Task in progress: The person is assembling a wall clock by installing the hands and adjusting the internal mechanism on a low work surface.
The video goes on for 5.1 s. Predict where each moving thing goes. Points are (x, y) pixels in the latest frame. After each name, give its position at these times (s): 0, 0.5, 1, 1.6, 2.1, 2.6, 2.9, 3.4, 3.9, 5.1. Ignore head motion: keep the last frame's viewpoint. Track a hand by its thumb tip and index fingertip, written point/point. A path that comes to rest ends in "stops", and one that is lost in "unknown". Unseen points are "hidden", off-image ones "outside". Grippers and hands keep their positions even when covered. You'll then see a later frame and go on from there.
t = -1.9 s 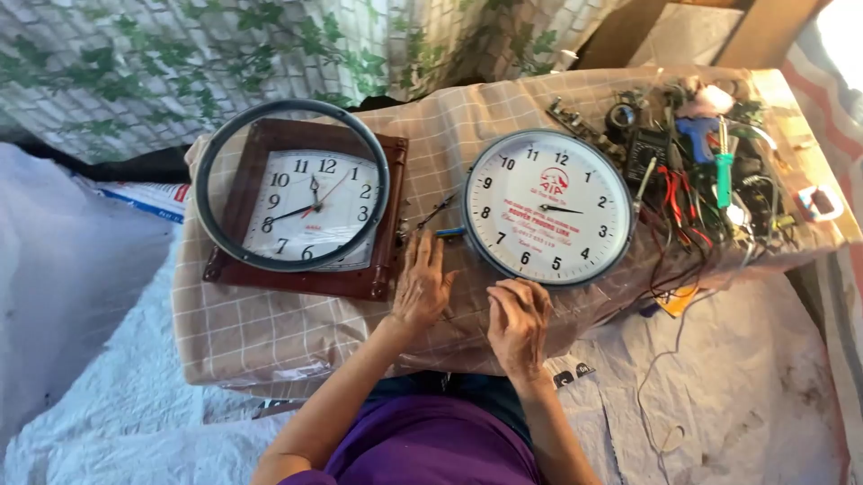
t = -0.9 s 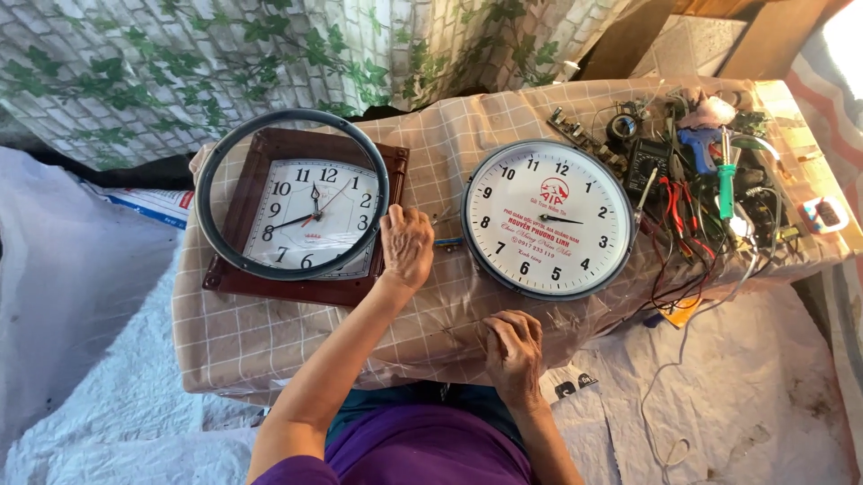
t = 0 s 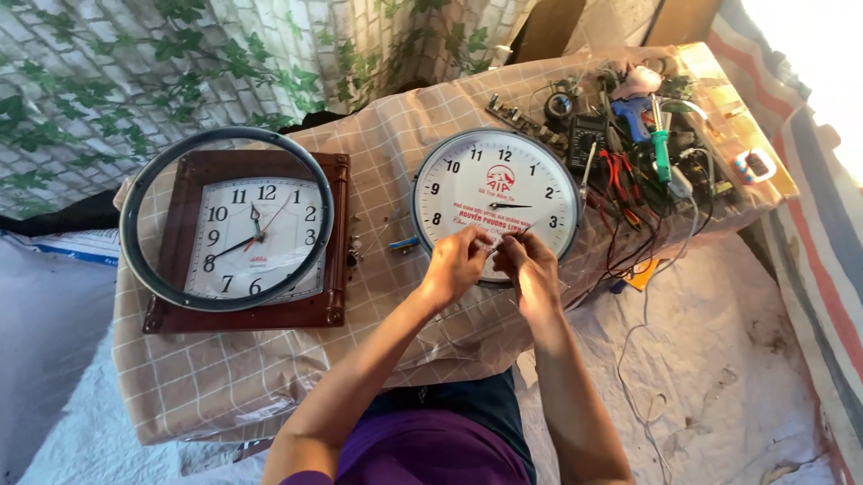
black minute hand: (510, 238) (521, 189) (517, 189) (517, 186) (511, 182) (507, 175) (508, 175) (507, 174) (501, 170) (500, 180)
left hand: (484, 252)/(491, 244) (479, 213)/(484, 204) (487, 208)/(490, 203) (488, 205)/(488, 199) (490, 203)/(489, 205) (488, 201)/(488, 205) (483, 197)/(487, 207) (483, 198)/(486, 204) stops
right hand: (507, 239)/(504, 238) (505, 192)/(505, 192) (510, 191)/(512, 191) (502, 197)/(542, 172) (500, 199)/(499, 190) (501, 200)/(494, 192) (501, 199)/(492, 193) (497, 196)/(493, 193) (492, 193)/(487, 188) (513, 219)/(494, 205)

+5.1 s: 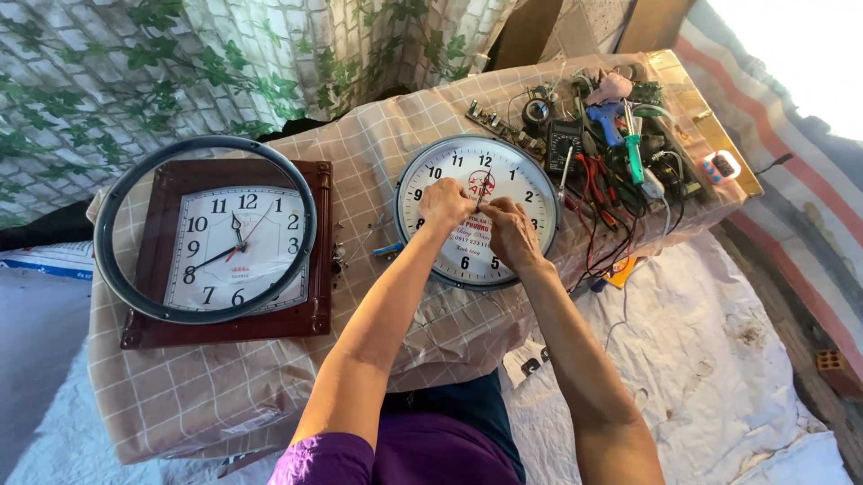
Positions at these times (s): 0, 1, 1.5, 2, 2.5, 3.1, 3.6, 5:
left hand: (467, 206)/(467, 205) (470, 208)/(467, 208) (467, 208)/(469, 205) (466, 207)/(470, 204) (407, 291)/(409, 280) (404, 320)/(393, 287) (404, 329)/(394, 290) (420, 303)/(421, 291)
right hand: (498, 222)/(478, 208) (491, 235)/(477, 212) (487, 241)/(484, 214) (492, 277)/(486, 263) (456, 324)/(443, 311) (399, 294)/(389, 275) (383, 280)/(374, 262) (422, 290)/(420, 289)

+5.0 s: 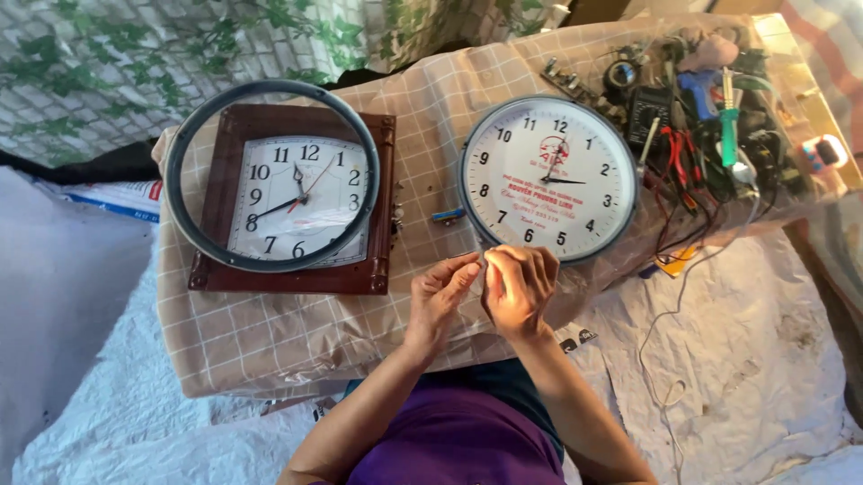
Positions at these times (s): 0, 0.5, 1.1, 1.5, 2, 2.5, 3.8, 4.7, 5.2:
thin second hand: (483, 256) (500, 267) (497, 285) (526, 257) (528, 261) (530, 273) (572, 192) (564, 171) (568, 168)
left hand: (478, 268)/(479, 256) (503, 265)/(504, 264) (491, 290)/(497, 298) (500, 294)/(496, 294) (504, 294)/(503, 291) (521, 305)/(513, 295) (536, 218)/(535, 215) (529, 176)/(533, 178) (529, 177)/(533, 178)
right hand: (487, 255)/(484, 254) (505, 271)/(499, 274) (504, 278)/(496, 285) (509, 277)/(505, 280) (516, 278)/(507, 285) (532, 289)/(532, 300) (558, 193)/(561, 197) (567, 176)/(563, 167) (560, 180)/(548, 171)

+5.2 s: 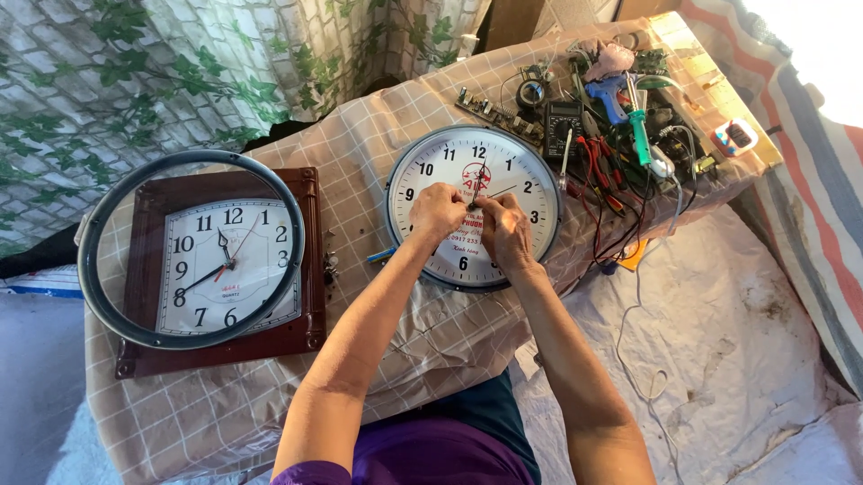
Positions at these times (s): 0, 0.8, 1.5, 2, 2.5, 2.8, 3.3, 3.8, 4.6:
thin second hand: (494, 195) (490, 195) (479, 199) (478, 195) (476, 194) (486, 194) (488, 195) (477, 195) (493, 261)
left hand: (459, 209)/(465, 209) (458, 206)/(465, 206) (460, 206)/(468, 205) (464, 202)/(463, 202) (467, 204)/(454, 201) (466, 204)/(453, 203) (463, 204)/(459, 203) (457, 206)/(461, 203) (487, 247)/(478, 259)
right hand: (487, 209)/(474, 202) (482, 210)/(471, 206) (480, 204)/(476, 201) (473, 198)/(474, 195) (478, 200)/(474, 198) (499, 223)/(500, 213) (531, 332)/(528, 328) (509, 337)/(503, 332) (504, 251)/(494, 256)

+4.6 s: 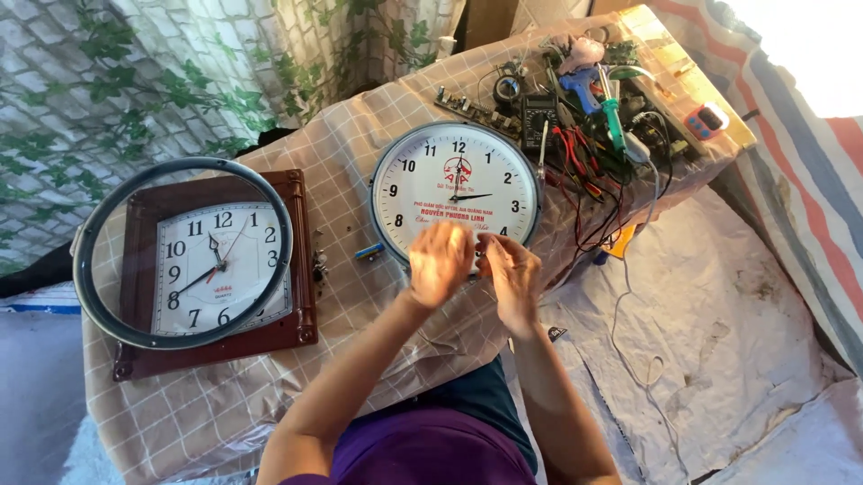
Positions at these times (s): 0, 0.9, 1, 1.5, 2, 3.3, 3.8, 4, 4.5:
thin second hand: (477, 245) (486, 257) (483, 254) (451, 242) (468, 190) stops
left hand: (470, 231)/(463, 243) (446, 278)/(450, 280) (442, 275)/(447, 279) (438, 253)/(440, 256) (436, 206)/(435, 209) (441, 206)/(441, 206) stops
right hand: (487, 235)/(479, 241) (461, 258)/(456, 263) (459, 260)/(455, 264) (461, 232)/(457, 234) (464, 189)/(468, 195) (463, 192)/(471, 189) (466, 191)/(468, 181) (460, 199)/(454, 191) (454, 205)/(449, 195)

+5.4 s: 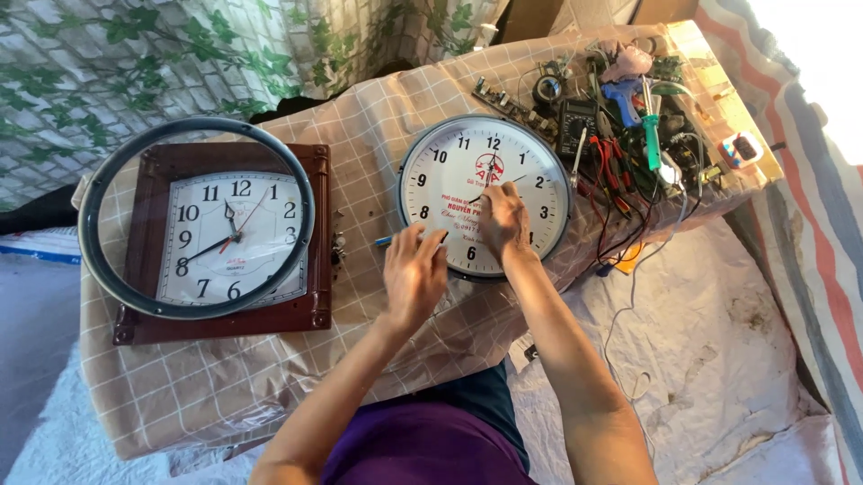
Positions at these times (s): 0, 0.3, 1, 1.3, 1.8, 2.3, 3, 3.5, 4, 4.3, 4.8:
left hand: (444, 245)/(445, 232) (409, 283)/(410, 273) (411, 289)/(410, 277) (406, 290)/(406, 277) (406, 289)/(404, 279) (405, 317)/(403, 300) (223, 338)/(189, 327) (155, 311)/(103, 314) (151, 307)/(102, 313) stops
right hand: (485, 196)/(484, 198) (488, 199)/(484, 200) (492, 198)/(484, 200) (491, 205)/(483, 198) (490, 205)/(486, 191) (430, 286)/(423, 279) (353, 323)/(343, 294) (318, 323)/(332, 281) (313, 325)/(326, 280) (332, 310)/(333, 277) (359, 258)/(346, 250)

